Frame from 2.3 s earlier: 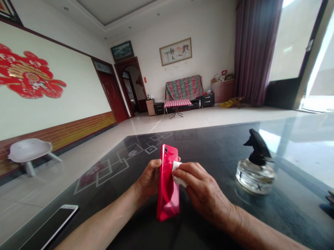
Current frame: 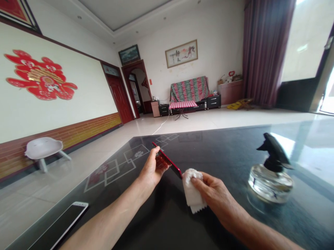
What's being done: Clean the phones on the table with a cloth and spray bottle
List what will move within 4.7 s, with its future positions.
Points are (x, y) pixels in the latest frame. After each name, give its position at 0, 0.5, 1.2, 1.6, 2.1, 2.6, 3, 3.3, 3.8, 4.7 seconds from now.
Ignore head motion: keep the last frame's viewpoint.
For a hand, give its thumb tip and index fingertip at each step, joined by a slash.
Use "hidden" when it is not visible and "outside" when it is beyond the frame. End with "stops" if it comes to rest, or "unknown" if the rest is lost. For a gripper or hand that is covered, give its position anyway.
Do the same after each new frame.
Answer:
white cleaning cloth: (194, 190) (191, 189) (195, 180) (197, 179) (198, 179) (199, 179) (198, 182) (196, 182) (196, 180) (194, 176)
left hand: (158, 148)/(161, 155) (159, 146)/(160, 152) (159, 148)/(160, 153) (159, 148)/(161, 154) (159, 150)/(163, 156) (159, 151)/(163, 155) (161, 151)/(163, 155) (161, 152)/(164, 158) (164, 151)/(166, 157) (167, 148)/(168, 156)
right hand: (189, 176)/(186, 179) (191, 173)/(186, 177) (194, 166)/(190, 169) (196, 167)/(194, 170) (197, 166)/(195, 169) (197, 167)/(195, 171) (196, 169)/(194, 172) (194, 169)/(193, 172) (194, 169)/(190, 168) (201, 178)/(191, 170)

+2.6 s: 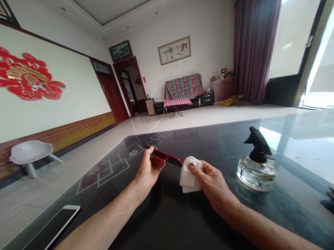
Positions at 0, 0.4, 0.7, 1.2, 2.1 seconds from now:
left hand: (152, 148)/(156, 153) (154, 148)/(156, 153) (154, 150)/(157, 155) (157, 149)/(159, 155) (159, 145)/(161, 154)
right hand: (188, 162)/(187, 167) (187, 164)/(186, 168) (185, 164)/(185, 168) (185, 165)/(182, 164) (193, 173)/(184, 166)

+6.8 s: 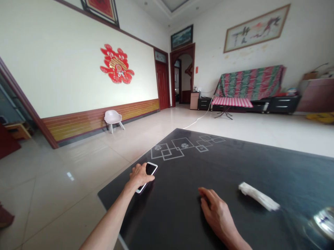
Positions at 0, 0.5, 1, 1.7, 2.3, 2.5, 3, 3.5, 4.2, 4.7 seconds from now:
white cleaning cloth: (258, 197) (258, 197) (258, 197) (258, 197) (258, 197) (258, 197) (260, 196) (273, 206) (278, 207) (278, 207)
white smartphone: (147, 176) (144, 176) (169, 188) (243, 229) (247, 232) (246, 228) stops
left hand: (152, 178)/(148, 168) (142, 190)/(139, 175) (162, 204)/(163, 184) outside/(235, 218) (236, 201)/(234, 197) (235, 192)/(238, 183) (246, 187)/(255, 188) (267, 196)/(274, 197) (290, 204)/(276, 190) (287, 204)/(284, 201)
right hand: (202, 196)/(197, 191) (158, 172)/(155, 162) (185, 186)/(179, 175) (268, 229)/(254, 211) (271, 222)/(260, 209) (283, 222)/(276, 209) (293, 223)/(285, 210) (300, 220)/(298, 209) (294, 217)/(299, 208) (295, 217)/(298, 207)

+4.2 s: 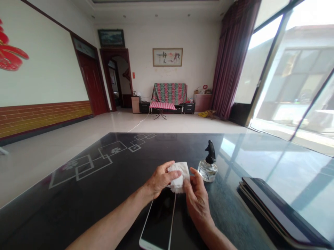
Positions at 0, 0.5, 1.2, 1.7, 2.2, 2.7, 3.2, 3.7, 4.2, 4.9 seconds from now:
white cleaning cloth: (179, 176) (179, 176) (164, 163) (165, 164) (160, 166) (158, 165) (163, 164) (162, 163) (163, 165) (163, 166)
clear spray bottle with black trigger: (208, 166) (208, 166) (208, 166) (208, 166) (201, 168) (189, 185) (187, 195) (189, 195) (190, 192) (204, 166)
left hand: (182, 171)/(179, 164) (182, 171)/(182, 170) (162, 157)/(161, 159) (162, 159)/(162, 161) (157, 160)/(157, 160) (155, 161)/(154, 158) (160, 158)/(160, 157) (158, 157)/(158, 157) (161, 160)/(160, 160) (160, 160)/(159, 159)
right hand: (186, 179)/(190, 170) (186, 179)/(188, 170) (214, 174)/(219, 168) (202, 156)/(210, 144) (193, 158)/(193, 148) (176, 172)/(171, 160) (170, 181)/(167, 176) (172, 181)/(169, 178) (175, 177)/(171, 173) (198, 155)/(204, 146)

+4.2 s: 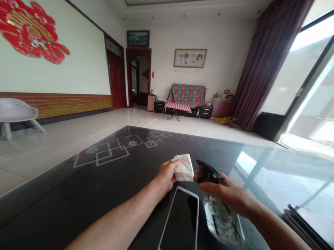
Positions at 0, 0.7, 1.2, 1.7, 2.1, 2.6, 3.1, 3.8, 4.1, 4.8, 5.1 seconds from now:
white cleaning cloth: (183, 167) (182, 168) (182, 167) (183, 169) (188, 172) (194, 175) (203, 176) (186, 198) (185, 200) (185, 239) (184, 214)
clear spray bottle with black trigger: (220, 207) (234, 178) (236, 179) stops
left hand: (181, 161)/(180, 161) (180, 161)/(179, 160) (179, 161)/(178, 160) (181, 161)/(179, 162) (187, 164)/(185, 164) (191, 165)/(191, 167) (180, 173)/(182, 167) (173, 182)/(186, 182) (173, 182)/(187, 181) (174, 188)/(186, 183) (175, 188)/(186, 181)
right hand: (202, 184)/(195, 178) (229, 163)/(236, 154) (228, 170)/(237, 169) (239, 187)/(255, 181) (194, 178)/(190, 173) (198, 180)/(194, 177) (210, 176)/(205, 175) (195, 210)/(183, 201) (195, 212)/(183, 205) outside/(178, 242) (190, 226)/(181, 225)

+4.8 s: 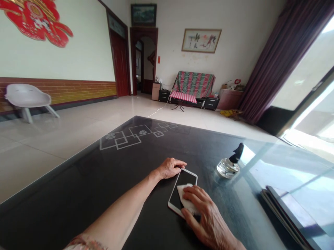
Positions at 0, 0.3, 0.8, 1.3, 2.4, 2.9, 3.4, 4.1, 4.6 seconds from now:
white cleaning cloth: (187, 197) (186, 184) (186, 178) (183, 185) (180, 184) (184, 179) (180, 194) (181, 184) (185, 176)
right hand: (187, 207)/(182, 199) (190, 191)/(184, 190) (190, 184)/(184, 183) (189, 191)/(182, 192) (186, 190)/(179, 191) (189, 185)/(182, 184) (189, 203)/(180, 203) (188, 193)/(179, 189) (190, 184)/(183, 179)

